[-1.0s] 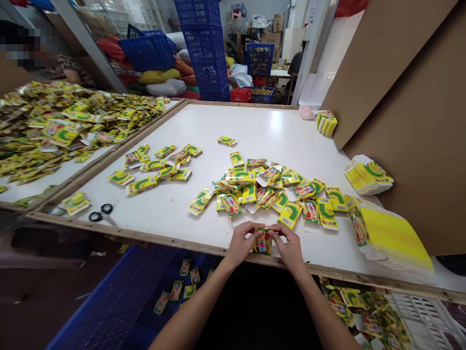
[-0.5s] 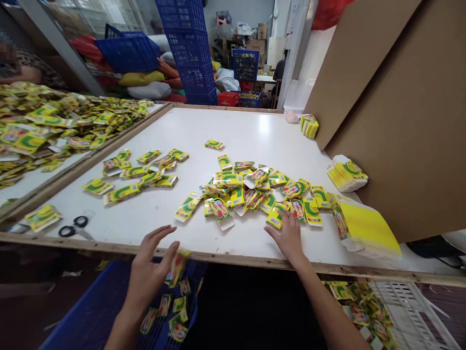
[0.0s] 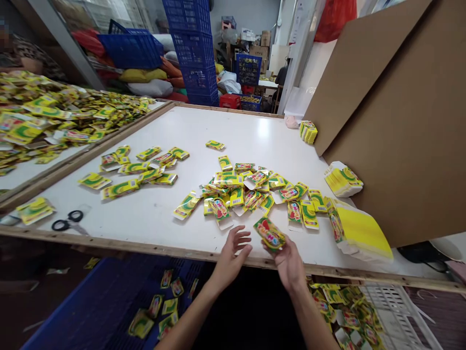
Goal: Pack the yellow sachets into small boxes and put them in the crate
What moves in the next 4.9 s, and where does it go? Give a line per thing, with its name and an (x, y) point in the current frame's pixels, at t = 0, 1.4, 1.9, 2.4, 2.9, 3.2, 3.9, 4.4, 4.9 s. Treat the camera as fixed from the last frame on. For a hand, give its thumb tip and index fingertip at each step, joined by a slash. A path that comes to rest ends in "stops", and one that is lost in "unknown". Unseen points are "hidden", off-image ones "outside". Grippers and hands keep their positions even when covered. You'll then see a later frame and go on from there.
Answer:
small yellow-green box: (269, 234) (261, 244) (180, 268) hidden hidden hidden hidden hidden hidden
small yellow-green box: (221, 211) (221, 211) (221, 211) (237, 219) (254, 247) (256, 243) (256, 244) (255, 243) hidden
left hand: (249, 243)/(245, 229) (261, 232)/(263, 229) (192, 241)/(196, 230) (236, 228)/(242, 215) (252, 240)/(253, 230) (257, 231)/(256, 222) (258, 225)/(258, 226) (256, 232)/(258, 229) (186, 223)/(177, 205)
right hand: (286, 236)/(277, 232) (267, 231)/(265, 230) (275, 235)/(271, 233) (249, 242)/(247, 237) (264, 237)/(265, 226) (264, 230)/(261, 226) (261, 225)/(260, 226) (262, 231)/(259, 230) (262, 236)/(259, 234)

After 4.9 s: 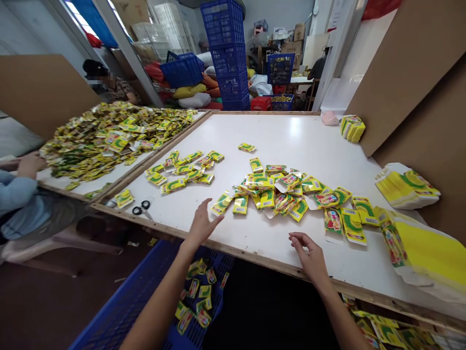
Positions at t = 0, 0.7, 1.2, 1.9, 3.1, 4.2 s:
small yellow-green box: (221, 203) (282, 244) (289, 247) (289, 246) hidden hidden
small yellow-green box: (240, 204) (240, 204) (240, 204) (240, 204) (264, 224) (295, 250)
left hand: (222, 217)/(214, 200) (284, 241)/(277, 220) (290, 237)/(289, 228) (291, 230)/(292, 229) (261, 224)/(259, 223) (296, 236)/(298, 234)

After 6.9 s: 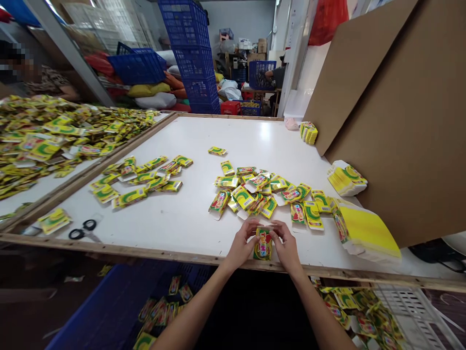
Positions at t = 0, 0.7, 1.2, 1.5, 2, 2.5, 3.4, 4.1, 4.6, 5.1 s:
small yellow-green box: (263, 244) (262, 244) (198, 258) hidden hidden hidden hidden hidden hidden hidden
small yellow-green box: (219, 202) (219, 202) (219, 202) (219, 202) (234, 227) (254, 240) (257, 243) (176, 265) hidden hidden
small yellow-green box: (243, 198) (243, 198) (243, 198) (243, 198) (243, 198) (243, 198) (243, 198) (244, 197) (243, 230) (264, 244)
left hand: (262, 236)/(263, 225) (262, 229)/(263, 229) (202, 244)/(205, 243) (210, 225)/(196, 210) (221, 233)/(235, 218) (256, 238)/(255, 227) (259, 229)/(259, 228) (172, 244)/(169, 237) (241, 227)/(230, 214) (262, 234)/(263, 226)
right hand: (271, 231)/(267, 224) (269, 229)/(267, 231) (279, 233)/(275, 228) (268, 234)/(264, 233) (264, 238)/(263, 228) (262, 239)/(264, 226) (264, 229)/(262, 227) (244, 212)/(248, 199) (254, 230)/(247, 228) (268, 230)/(266, 229)

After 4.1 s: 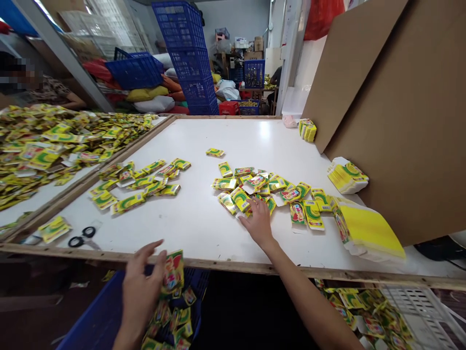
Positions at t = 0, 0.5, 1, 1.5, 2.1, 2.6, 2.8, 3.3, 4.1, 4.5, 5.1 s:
small yellow-green box: (241, 200) (240, 235) (262, 248) (263, 249) (263, 248) (187, 278) hidden hidden hidden hidden hidden
small yellow-green box: hidden (247, 203) (247, 203) (247, 203) (247, 203) (249, 204) (246, 204) (261, 244) (261, 250) (261, 249) (186, 252)
left hand: (168, 251)/(166, 243) (238, 231)/(227, 217) (261, 238)/(262, 229) (263, 233)/(264, 231) (265, 234)/(267, 232) (196, 253)/(196, 251) (216, 252)/(215, 240) (261, 239)/(252, 226) (261, 236)/(262, 232) (262, 235)/(264, 232) (193, 243)/(191, 235)
right hand: (243, 215)/(246, 202) (252, 234)/(245, 231) (267, 233)/(265, 232) (268, 233)/(266, 231) (270, 233)/(267, 234) (255, 218)/(246, 208) (243, 214)/(237, 207) (269, 235)/(268, 225) (266, 236)/(264, 232) (267, 234)/(265, 233) (252, 219)/(249, 216)

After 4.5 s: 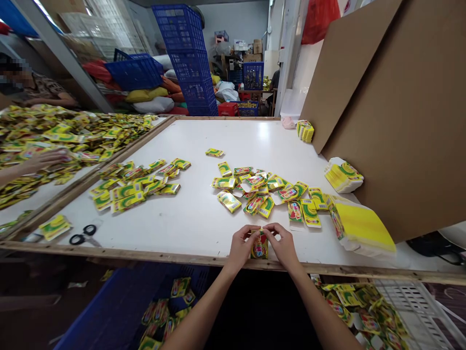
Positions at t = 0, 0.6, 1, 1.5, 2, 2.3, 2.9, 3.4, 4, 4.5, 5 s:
small yellow-green box: (259, 245) (187, 248) (182, 249) (182, 249) (182, 249) (182, 249) (182, 244) hidden hidden hidden hidden
small yellow-green box: (253, 205) (254, 205) (251, 238) (254, 244) (253, 246) (253, 246) hidden hidden hidden hidden hidden
small yellow-green box: (229, 201) (229, 201) (229, 201) (229, 201) (229, 201) (229, 201) (229, 201) (226, 201) (249, 225) (258, 242) (260, 245)
left hand: (260, 231)/(262, 229) (194, 239)/(192, 232) (252, 237)/(245, 221) (254, 239)/(252, 227) (255, 231)/(255, 230) (255, 236)/(257, 233) (173, 243)/(171, 239) (169, 246)/(166, 239) (246, 230)/(238, 215) (255, 242)/(255, 225) (258, 232)/(260, 229)
right hand: (265, 230)/(263, 230) (250, 217)/(247, 214) (261, 239)/(262, 232) (261, 230)/(258, 223) (259, 230)/(257, 229) (260, 234)/(257, 234) (264, 234)/(262, 231) (226, 214)/(227, 203) (255, 234)/(256, 228) (262, 234)/(259, 227) (264, 230)/(260, 229)

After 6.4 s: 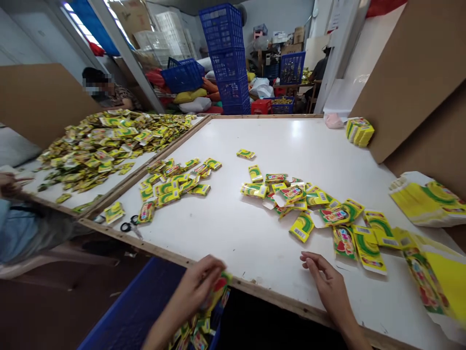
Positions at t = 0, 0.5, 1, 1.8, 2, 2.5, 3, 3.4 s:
small yellow-green box: hidden (200, 170) (231, 163) (248, 171) (257, 178) (301, 249) (324, 292) (313, 287)
small yellow-green box: hidden hidden (198, 203) (223, 226) stops
small yellow-green box: hidden hidden (225, 183) (243, 224) stops
small yellow-green box: (167, 193) (170, 189) (227, 199) (262, 234) (271, 254) (268, 246) stops
small yellow-green box: hidden hidden (237, 204) (279, 240) (279, 240) hidden hidden hidden
small yellow-green box: (213, 164) (213, 164) (219, 155) stops
left hand: (223, 271)/(229, 272) (172, 183)/(165, 182) (223, 194)/(224, 184) (250, 175)/(248, 165) (260, 184)/(258, 170) (305, 245)/(288, 222) (320, 283)/(312, 262) (309, 278)/(310, 268)
right hand: (307, 261)/(301, 254) (288, 250)/(284, 251) (286, 249)/(283, 249) (291, 241)/(286, 244) (294, 241)/(288, 243) (296, 271)/(308, 247) (331, 288)/(331, 267) (324, 273)/(314, 264)

